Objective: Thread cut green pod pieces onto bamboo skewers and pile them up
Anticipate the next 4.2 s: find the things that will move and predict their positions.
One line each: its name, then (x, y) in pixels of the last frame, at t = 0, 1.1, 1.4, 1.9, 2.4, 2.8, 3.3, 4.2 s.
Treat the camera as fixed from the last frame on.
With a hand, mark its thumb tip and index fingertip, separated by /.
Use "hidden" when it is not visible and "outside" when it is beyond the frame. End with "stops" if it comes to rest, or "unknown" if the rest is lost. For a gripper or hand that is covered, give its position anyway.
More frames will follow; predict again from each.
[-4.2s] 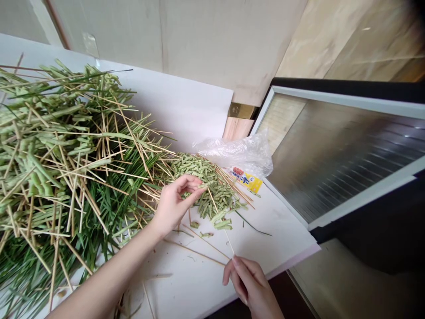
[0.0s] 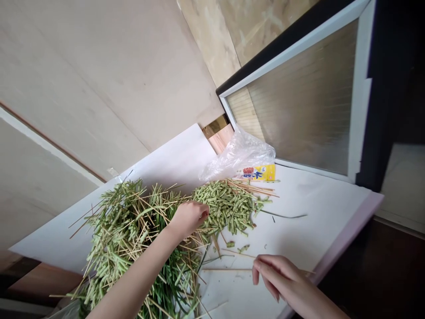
bare bamboo skewer: hidden hidden hidden hidden (246, 246) (246, 302) (248, 248) (252, 243)
left hand: (204, 214)/(206, 218) (225, 195)/(230, 192) (238, 185)/(245, 186) (241, 180)/(242, 181) (234, 228)/(238, 226) (231, 281)/(237, 277) (222, 224)/(221, 228) (221, 255)/(223, 252)
right hand: (252, 257)/(257, 284) (254, 254)/(259, 280) (256, 254)/(261, 275) (254, 256)/(263, 274) (262, 244)/(255, 270) (239, 288)/(249, 309) (249, 257)/(265, 285) (254, 253)/(269, 280)

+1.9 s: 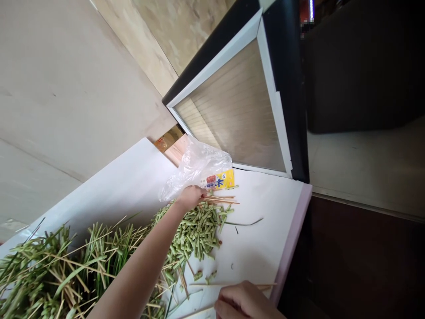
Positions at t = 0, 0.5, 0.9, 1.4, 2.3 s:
bare bamboo skewer: hidden (202, 298) outside (208, 295) (211, 287)
left hand: (203, 197)/(203, 198) (187, 276)/(193, 270) outside (185, 259)/(186, 264) (184, 307)/(187, 302)
right hand: (216, 302)/outside (220, 289)/outside outside (210, 308)/outside (214, 301)/outside

